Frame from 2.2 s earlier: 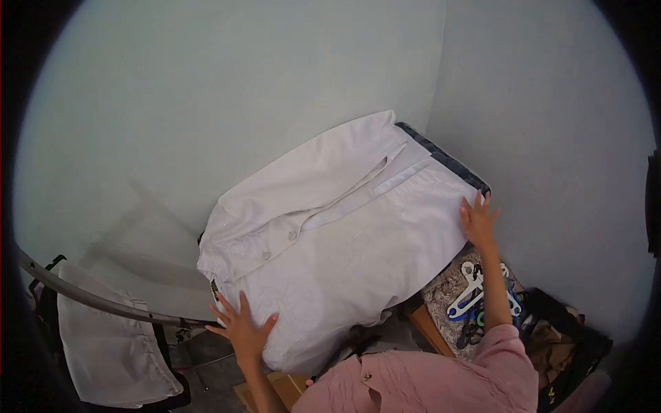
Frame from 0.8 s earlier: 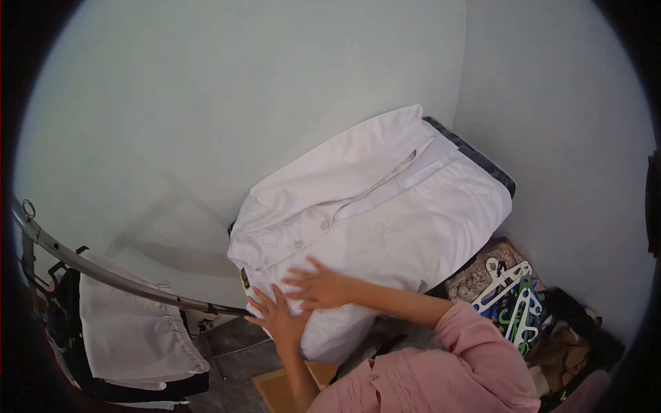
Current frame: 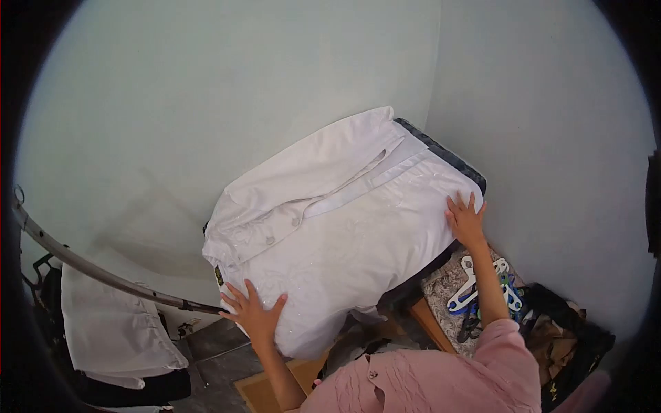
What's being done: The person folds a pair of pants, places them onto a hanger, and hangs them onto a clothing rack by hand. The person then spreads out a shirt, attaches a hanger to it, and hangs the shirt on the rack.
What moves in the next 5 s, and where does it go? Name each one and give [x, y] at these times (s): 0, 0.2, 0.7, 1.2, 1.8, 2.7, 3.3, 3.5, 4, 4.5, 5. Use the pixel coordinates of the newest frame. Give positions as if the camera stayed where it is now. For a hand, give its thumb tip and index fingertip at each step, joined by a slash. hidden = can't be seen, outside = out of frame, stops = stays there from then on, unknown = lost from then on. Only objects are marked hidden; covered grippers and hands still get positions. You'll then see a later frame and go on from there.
white button-up shirt: [336, 227] [342, 227] [348, 238] [358, 236] [357, 221] [331, 205] [332, 212] [331, 208] [339, 203] [342, 201] [340, 209]
left hand: [286, 298]/[245, 281] [287, 299]/[247, 285] [373, 315]/[382, 302] [384, 315]/[387, 313] [328, 233]/[315, 219] [326, 274]/[306, 253] [331, 311]/[326, 277] [311, 295]/[313, 287] [302, 287]/[305, 296] [316, 264]/[289, 247] [322, 275]/[301, 255]
right hand: [441, 218]/[442, 198] [378, 278]/[369, 256] [388, 314]/[387, 294] [405, 317]/[403, 304] [437, 164]/[435, 147] [349, 270]/[332, 252] [442, 223]/[431, 201] [445, 214]/[436, 196] [470, 159]/[469, 151] [331, 271]/[311, 251] [418, 193]/[416, 180]

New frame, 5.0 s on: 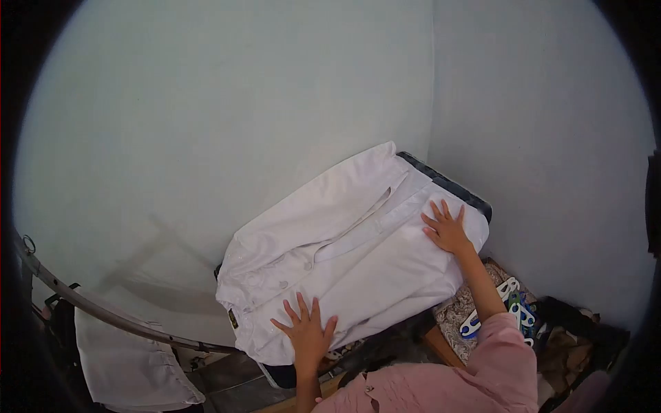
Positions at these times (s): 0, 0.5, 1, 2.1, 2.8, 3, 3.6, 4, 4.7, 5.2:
white button-up shirt: [349, 253] [346, 256] [346, 249] [352, 246] [356, 243] [356, 244] [365, 225] [360, 239] [358, 239] [356, 228]
left hand: [335, 319]/[313, 300] [351, 370]/[342, 356] [261, 252]/[250, 235] [300, 247]/[271, 234] [281, 245]/[263, 229] [268, 250]/[262, 241] [311, 257]/[298, 258] [326, 264]/[299, 249] [299, 266]/[296, 248] [344, 235]/[340, 226]
right hand: [425, 231]/[423, 216] [461, 242]/[463, 242] [399, 179]/[392, 163] [377, 192]/[371, 178] [400, 177]/[397, 167] [398, 169]/[396, 165] [389, 170]/[384, 161] [394, 185]/[389, 171] [422, 205]/[404, 184] [384, 188]/[376, 183]

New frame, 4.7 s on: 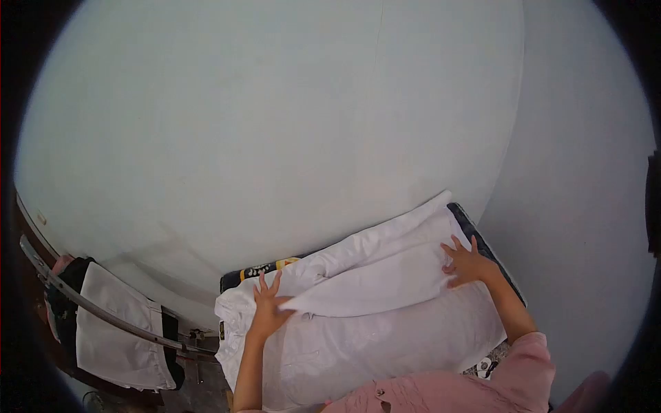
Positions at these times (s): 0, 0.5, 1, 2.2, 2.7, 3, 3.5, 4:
white button-up shirt: [362, 308] [362, 297] [365, 296] [360, 307] [339, 318] [336, 324] [332, 317] [329, 316]
left hand: [292, 313]/[295, 296] [348, 299]/[348, 289] [333, 294]/[330, 294] [340, 282]/[312, 262] [260, 326]/[248, 315] [272, 344]/[261, 342] [279, 326]/[274, 332] [275, 328]/[275, 332]
right hand: [450, 288]/[440, 254] [411, 260]/[403, 251] [462, 238]/[456, 235] [439, 271]/[434, 251] [430, 278]/[430, 258] [300, 333]/[290, 324] [284, 330]/[281, 325] [277, 330]/[280, 328]

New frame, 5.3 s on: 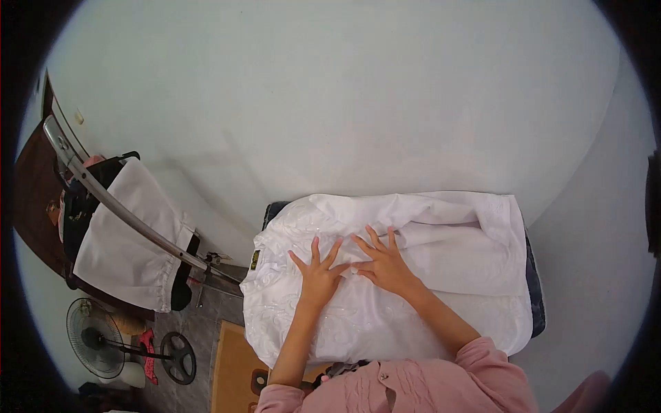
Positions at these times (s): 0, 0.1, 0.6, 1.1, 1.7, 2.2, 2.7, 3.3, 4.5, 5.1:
white button-up shirt: [393, 277] [393, 276] [394, 274] [398, 277] [403, 273] [403, 277] [403, 280] [390, 287] [392, 305] [397, 317]
left hand: [340, 274]/[348, 268] [338, 273]/[345, 268] [340, 271]/[345, 261] [292, 270]/[305, 257] [263, 281]/[274, 269] [323, 222]/[307, 206] [327, 225]/[312, 207] [292, 294]/[288, 281] [313, 327]/[294, 304] [306, 328]/[289, 305]
right hand: [360, 274]/[353, 268] [360, 274]/[355, 270] [355, 282]/[350, 268] [437, 284]/[436, 257] [509, 295]/[509, 277] [393, 231]/[390, 208] [469, 239]/[471, 221] [451, 305]/[457, 286] [360, 350]/[356, 327] [375, 367]/[368, 343]

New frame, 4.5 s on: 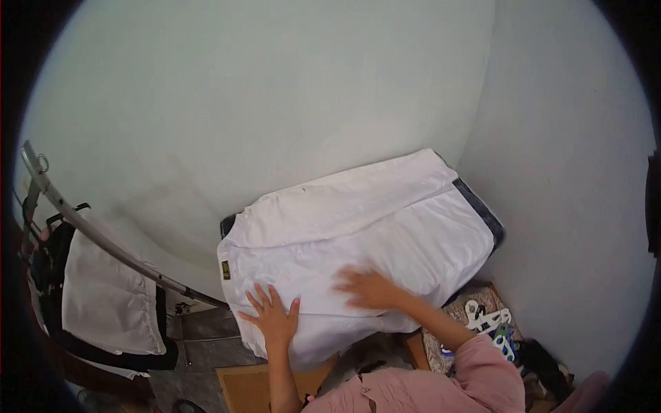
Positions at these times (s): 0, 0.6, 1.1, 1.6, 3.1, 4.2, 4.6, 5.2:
white button-up shirt: [356, 253] [365, 261] [350, 266] [330, 263] [330, 263] [330, 263] [330, 263] [357, 221]
white folded pants: [108, 294] [108, 294] [108, 294] [108, 294] [111, 333] [377, 373] [365, 281] [315, 287]
black plastic hanger: [62, 219] [62, 219] [62, 219] [62, 219] [91, 302] [319, 338] [278, 277] [234, 288]
left hand: [298, 302]/[272, 288] [292, 305]/[268, 292] [289, 304]/[267, 292] [166, 321]/[138, 308] [66, 335]/[58, 330] [313, 393]/[300, 380] [283, 305]/[275, 299] [240, 315]/[239, 315]
right hand: [349, 305]/[335, 286] [369, 314]/[352, 294] [427, 245]/[435, 225] [176, 308]/[151, 291] [66, 313]/[55, 322] [365, 357]/[315, 367] [296, 270]/[270, 278] [261, 214]/[251, 203]

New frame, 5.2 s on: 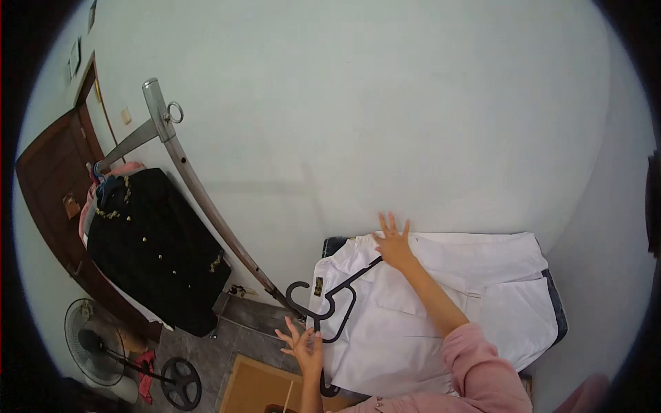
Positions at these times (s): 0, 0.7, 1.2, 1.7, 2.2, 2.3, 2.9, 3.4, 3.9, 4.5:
white button-up shirt: [454, 284] [457, 270] [439, 284] [435, 291] [444, 282] [446, 287] [427, 296] [424, 307] [425, 314] [436, 312]
white folded pants: [398, 332] [401, 320] [391, 347] [406, 346] stops
black plastic hanger: [325, 308] [332, 290] [328, 280] [331, 279] [331, 279] [331, 279] [331, 279] [318, 299] [317, 293] [307, 282]
left hand: [321, 334]/[318, 332] [326, 316]/[323, 314] [325, 296]/[320, 294] [347, 308]/[358, 286] [353, 305]/[361, 288] [348, 305]/[357, 289] [316, 354]/[323, 336] [310, 370]/[324, 352] [320, 363]/[318, 363] [354, 298]/[355, 300]
right hand: [375, 250]/[369, 236] [409, 216]/[406, 213] [384, 319]/[375, 311] [489, 293]/[489, 260] [536, 248]/[534, 241] [539, 267]/[539, 255] [481, 328]/[489, 305] [343, 363]/[336, 353] [330, 351]/[325, 343] [391, 378]/[403, 366]

